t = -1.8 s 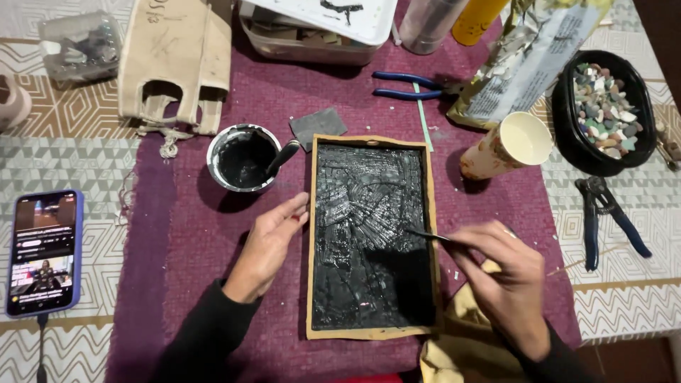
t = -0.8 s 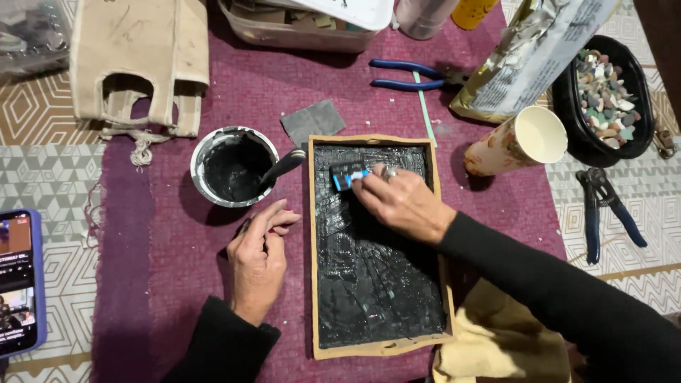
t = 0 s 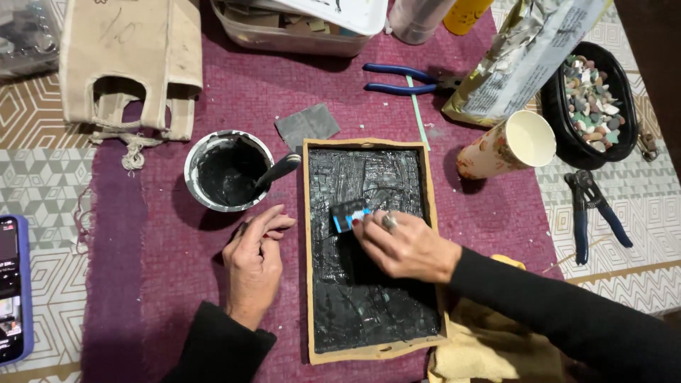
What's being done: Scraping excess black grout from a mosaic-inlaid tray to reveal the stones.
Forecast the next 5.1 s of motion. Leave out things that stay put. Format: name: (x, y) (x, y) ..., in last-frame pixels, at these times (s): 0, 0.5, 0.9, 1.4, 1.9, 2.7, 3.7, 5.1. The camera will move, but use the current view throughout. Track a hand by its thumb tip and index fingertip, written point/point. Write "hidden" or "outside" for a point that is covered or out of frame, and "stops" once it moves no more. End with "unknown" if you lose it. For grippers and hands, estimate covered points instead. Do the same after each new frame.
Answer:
blue plastic scraper card: (351, 216) (355, 222) (344, 241) (331, 198) (338, 175) (354, 173) (330, 175) (389, 164)
right hand: (369, 230)/(362, 225) (375, 237)/(364, 228) (368, 231)/(368, 233) (348, 192)/(343, 190) (358, 179)/(357, 175) (367, 177)/(366, 172) (342, 181)/(342, 177) (407, 172)/(401, 164)

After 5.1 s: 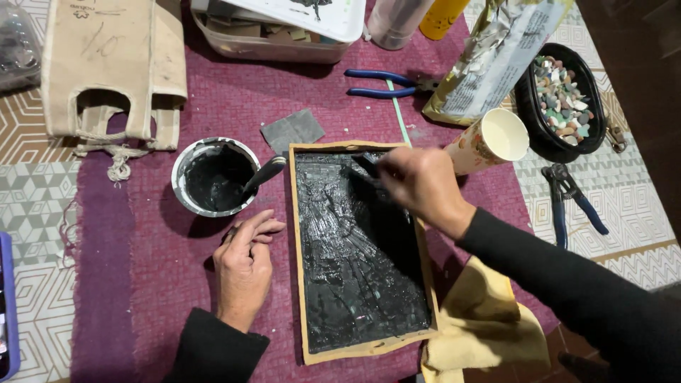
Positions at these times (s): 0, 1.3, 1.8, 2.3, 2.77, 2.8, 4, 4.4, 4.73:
blue plastic scraper card: (368, 166) (342, 170) (357, 210) (362, 205) (357, 208) (356, 217) (356, 244) (377, 226) (364, 209)
right hand: (385, 172)/(379, 165) (363, 183)/(351, 173) (377, 224)/(367, 215) (383, 217)/(371, 207) (379, 222)/(365, 214) (379, 230)/(365, 221) (373, 263)/(368, 259) (400, 241)/(389, 235) (381, 215)/(372, 211)

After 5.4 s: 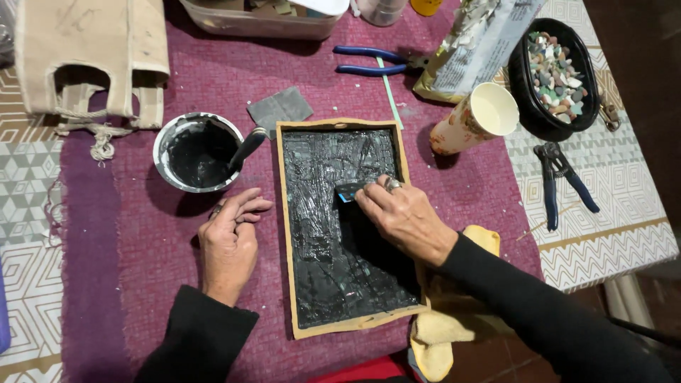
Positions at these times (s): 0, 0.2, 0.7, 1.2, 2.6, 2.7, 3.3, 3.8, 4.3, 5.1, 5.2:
blue plastic scraper card: (352, 191) (350, 199) (351, 234) (341, 188) (346, 240) (339, 222) (323, 219) (335, 246) (330, 215) (355, 252) (357, 253)
right hand: (366, 202)/(363, 197) (364, 211)/(360, 204) (365, 245)/(359, 238) (361, 188)/(356, 186) (361, 243)/(354, 236) (361, 225)/(356, 221) (344, 229)/(333, 224) (357, 253)/(345, 247) (352, 215)/(343, 211) (380, 255)/(368, 252) (384, 256)/(371, 253)

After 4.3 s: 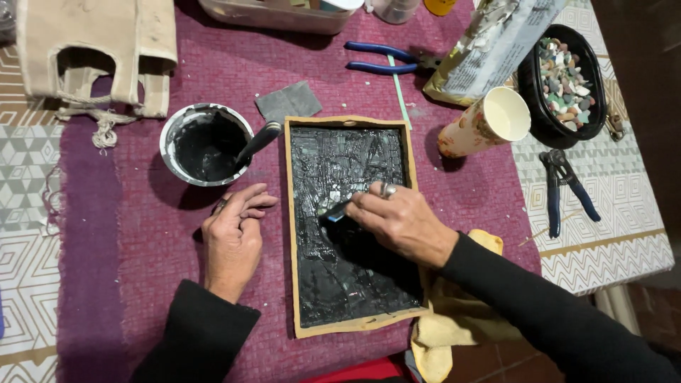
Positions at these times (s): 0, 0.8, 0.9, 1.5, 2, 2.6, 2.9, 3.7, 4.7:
blue plastic scraper card: (336, 213) (361, 251) (363, 252) (361, 192) (373, 221) (371, 224) (364, 208) (384, 217) (370, 209)
left hand: (247, 219)/(267, 185) (247, 219)/(268, 186) (247, 219)/(267, 186) (246, 219)/(267, 186) (246, 218)/(268, 186) (248, 218)/(268, 187) (244, 219)/(265, 186) (245, 219)/(263, 185) (362, 246)/(371, 234)
right hand: (360, 213)/(349, 209) (388, 255)/(374, 251) (391, 256)/(377, 253) (382, 200)/(376, 197) (399, 236)/(383, 222) (395, 228)/(388, 221) (385, 217)/(377, 208) (406, 225)/(400, 213) (380, 227)/(378, 221)

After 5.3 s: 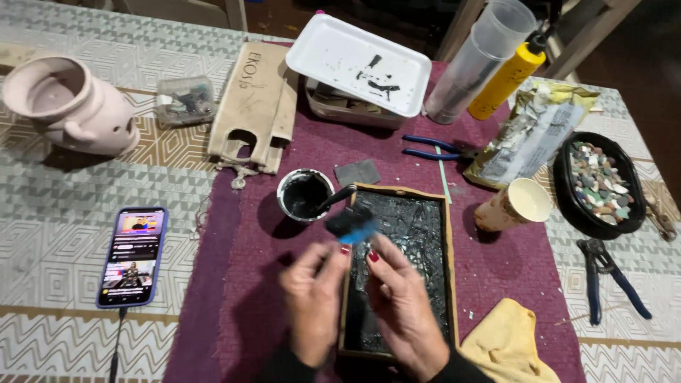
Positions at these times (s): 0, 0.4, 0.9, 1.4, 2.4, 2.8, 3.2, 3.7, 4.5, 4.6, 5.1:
blue plastic scraper card: (352, 227) (278, 188) (290, 194) (300, 181) (302, 189) stops
black-handled metal spatula: (334, 199) (341, 198) (349, 212) (367, 220) (355, 214) (350, 217) (346, 222) (346, 229) (348, 224) (350, 224) (347, 217)
left hand: (343, 257)/(349, 249) (265, 205)/(265, 204) (275, 189)/(278, 188) (289, 180)/(290, 175) (294, 183)/(300, 182) (290, 184)/(296, 181) (290, 184)/(294, 182) (286, 181)/(291, 178) (288, 178)/(292, 175) (286, 177)/(291, 175) (292, 181)/(296, 180)
right hand: (373, 262)/(372, 233) (326, 204)/(332, 182) (355, 224)/(344, 211) (374, 235)/(371, 221) (360, 228)/(355, 215) (355, 232)/(350, 219) (349, 234)/(344, 223) (349, 241)/(344, 230) (353, 239)/(350, 229) (355, 240)/(351, 228) (347, 232)/(346, 222)

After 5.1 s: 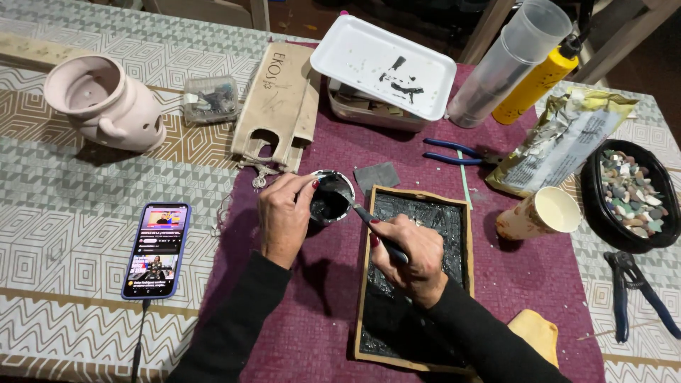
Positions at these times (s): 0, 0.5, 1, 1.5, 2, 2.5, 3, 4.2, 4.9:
left hand: (315, 181)/(318, 181) (310, 182)/(314, 182) (315, 184)/(317, 184) (316, 185)/(318, 184) (314, 183)/(317, 183) (305, 179)/(307, 178) (301, 183)/(306, 180) (303, 199)/(302, 197) (307, 201)/(303, 189)
right hand: (370, 235)/(368, 224) (371, 241)/(366, 234) (378, 239)/(374, 229) (375, 242)/(369, 234) (372, 237)/(365, 230) (378, 247)/(374, 237) (382, 250)/(378, 238) (385, 240)/(384, 229) (373, 243)/(374, 231)

